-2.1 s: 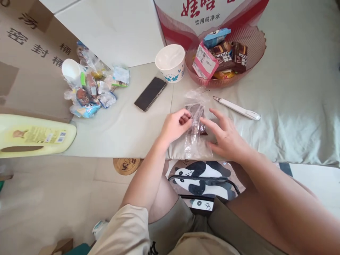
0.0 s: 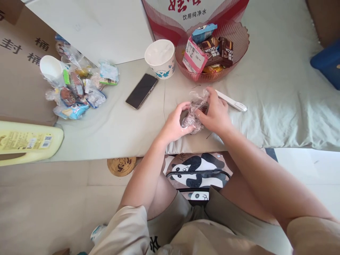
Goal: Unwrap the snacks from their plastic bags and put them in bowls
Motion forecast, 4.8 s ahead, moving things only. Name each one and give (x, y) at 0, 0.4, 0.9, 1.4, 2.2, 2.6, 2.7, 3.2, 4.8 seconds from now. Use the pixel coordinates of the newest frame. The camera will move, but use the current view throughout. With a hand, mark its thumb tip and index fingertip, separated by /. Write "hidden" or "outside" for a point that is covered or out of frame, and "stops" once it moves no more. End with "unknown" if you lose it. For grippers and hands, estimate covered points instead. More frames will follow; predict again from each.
brown chocolate snack packets: (194, 118) (189, 123) (191, 117) (192, 115) (177, 105) (176, 108) (182, 112) (184, 123) hidden
clear plastic bag: (195, 113) (190, 123) (191, 114) (193, 114) (179, 106) (178, 108) (182, 110) (184, 124) (180, 122)
white utility knife: (231, 101) (231, 101) (231, 101) (231, 101) (198, 113) (221, 101) (223, 100) (226, 98) (226, 98)
left hand: (197, 128)/(191, 103) (193, 123)/(191, 111) (191, 120)/(189, 108) (190, 116)/(192, 114) (185, 111)/(167, 95) (175, 105)/(167, 99) (179, 106)/(172, 106) (171, 108)/(170, 110) (161, 105)/(161, 109)
right hand: (197, 110)/(204, 88) (192, 128)/(184, 111) (199, 117)/(192, 115) (200, 125)/(191, 121) (197, 116)/(195, 123) (219, 106)/(216, 102) (219, 107)/(216, 98) (206, 118)/(198, 116) unknown

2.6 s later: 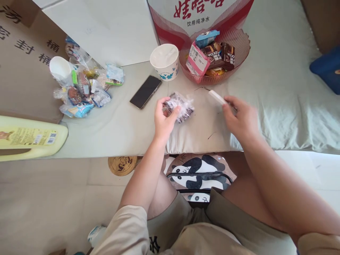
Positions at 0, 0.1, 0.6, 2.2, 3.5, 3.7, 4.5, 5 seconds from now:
brown chocolate snack packets: (178, 108) (184, 112) (185, 123) hidden (218, 54) stops
clear plastic bag: (180, 108) (185, 110) (186, 124) (182, 122) (188, 119) (186, 121) (197, 150) (190, 127)
left hand: (178, 105)/(170, 99) (181, 106)/(175, 106) (174, 108)/(173, 110) (164, 105)/(164, 109) (165, 111)/(153, 95) (160, 111)/(151, 98) (172, 111)/(166, 118) (180, 102)/(188, 109)
right hand: (221, 106)/(218, 103) (220, 108)/(217, 99) (207, 119)/(200, 116) unknown

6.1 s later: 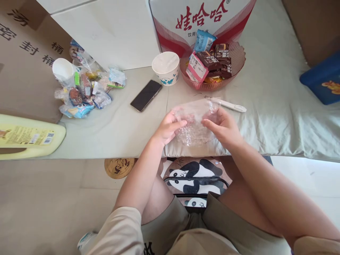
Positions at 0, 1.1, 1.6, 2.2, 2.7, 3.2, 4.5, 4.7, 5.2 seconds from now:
clear plastic bag: (194, 122) (184, 118) (165, 51) hidden hidden hidden hidden hidden hidden
white paper bowl with blue print: (166, 69) (166, 69) (166, 69) (166, 69) (165, 72) (274, 68) hidden hidden hidden
left hand: (187, 121)/(183, 109) (183, 123)/(184, 117) (154, 103)/(155, 103) (147, 111)/(146, 115) (155, 112)/(155, 114) (180, 105)/(179, 110) (178, 106)/(179, 109) (166, 106)/(167, 109) (107, 117)/(106, 120)
right hand: (201, 120)/(205, 117) (179, 119)/(188, 119) (167, 62)/(171, 60) (149, 74)/(150, 77) (160, 74)/(161, 73) (290, 70)/(276, 72) (219, 79)/(225, 73) (203, 79)/(203, 73) (71, 81)/(73, 84)

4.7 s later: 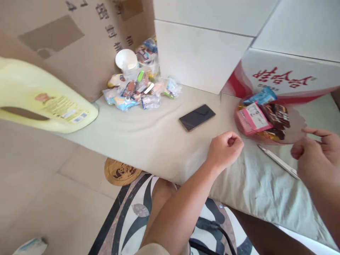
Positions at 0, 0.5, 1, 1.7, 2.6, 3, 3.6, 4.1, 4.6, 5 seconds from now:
white paper bowl with blue print: (126, 61) (126, 61) (132, 63) (148, 62) (201, 83) (202, 97) (209, 98) stops
yellow snack packet: hidden hidden hidden hidden (174, 81) (174, 81) (178, 83) (187, 73) (252, 166) (258, 153)
clear plastic bag: hidden hidden hidden hidden (176, 85) (176, 85) (181, 86) (190, 71) (253, 170) (252, 158)
left hand: (241, 142)/(240, 146) (171, 126)/(168, 129) (164, 125)/(163, 129) (176, 124)/(174, 130) (178, 128)/(174, 133) (185, 127)/(181, 132) (182, 128)/(178, 132) (184, 126)/(180, 130) (258, 146)/(257, 150) (258, 143)/(247, 133)
right hand: (294, 134)/(293, 128) (140, 75)/(138, 78) (134, 76)/(139, 78) (147, 80)/(154, 71) (202, 92)/(205, 98) (193, 85)/(190, 81) (183, 84)/(189, 78) (183, 87)/(185, 81) (243, 168)/(245, 151) (282, 169)/(277, 154)

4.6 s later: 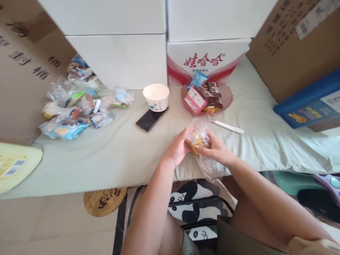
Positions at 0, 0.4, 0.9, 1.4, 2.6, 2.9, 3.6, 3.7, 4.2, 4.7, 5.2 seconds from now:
white utility knife: (227, 126) (227, 126) (227, 126) (227, 126) (235, 126) (250, 126) stops
yellow snack packet: (197, 144) (203, 131) (213, 132) (213, 141) (196, 131) (212, 145) (199, 132) (198, 133) (204, 136) (206, 137) (214, 138)
clear plastic bag: (202, 147) (203, 136) (213, 137) (211, 138) (196, 131) (212, 143) (206, 134) (204, 137) (201, 136) (200, 139) (203, 140)
left hand: (191, 127)/(200, 129) (201, 122)/(194, 117) (216, 134)/(211, 131) (211, 136)/(208, 128) (194, 129)/(188, 122) (203, 141)/(199, 138) (180, 128)/(179, 124) (185, 127)/(180, 122) (182, 128)/(177, 124) (195, 131)/(189, 134) (206, 145)/(199, 126)
right hand: (195, 148)/(196, 133) (223, 136)/(219, 125) (217, 138)/(220, 139) (218, 137)/(217, 129) (226, 133)/(222, 124) (223, 135)/(219, 138) (239, 131)/(232, 130) (236, 133)/(230, 128) (229, 135)/(225, 137) (220, 144)/(213, 144) (215, 147)/(212, 127)

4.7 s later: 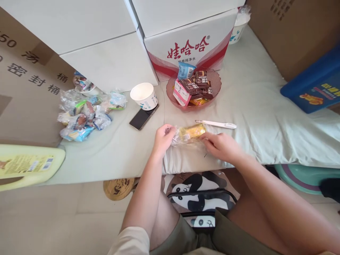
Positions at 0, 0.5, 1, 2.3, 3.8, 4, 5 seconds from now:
yellow snack packet: (192, 132) (198, 133) (194, 144) (204, 94) stops
clear plastic bag: (186, 135) (187, 136) (182, 141) (184, 139) (178, 138) (179, 139) (186, 140)
left hand: (178, 127)/(173, 131) (184, 142)/(179, 123) (176, 137)/(173, 118) (163, 140)/(159, 121) (161, 152)/(160, 155) (159, 150)/(157, 152) (161, 140)/(155, 145)
right hand: (205, 139)/(201, 139) (201, 142)/(195, 122) (197, 142)/(188, 132) (197, 116)/(197, 98) (203, 145)/(200, 145) (205, 147)/(201, 148) (214, 125)/(217, 119)

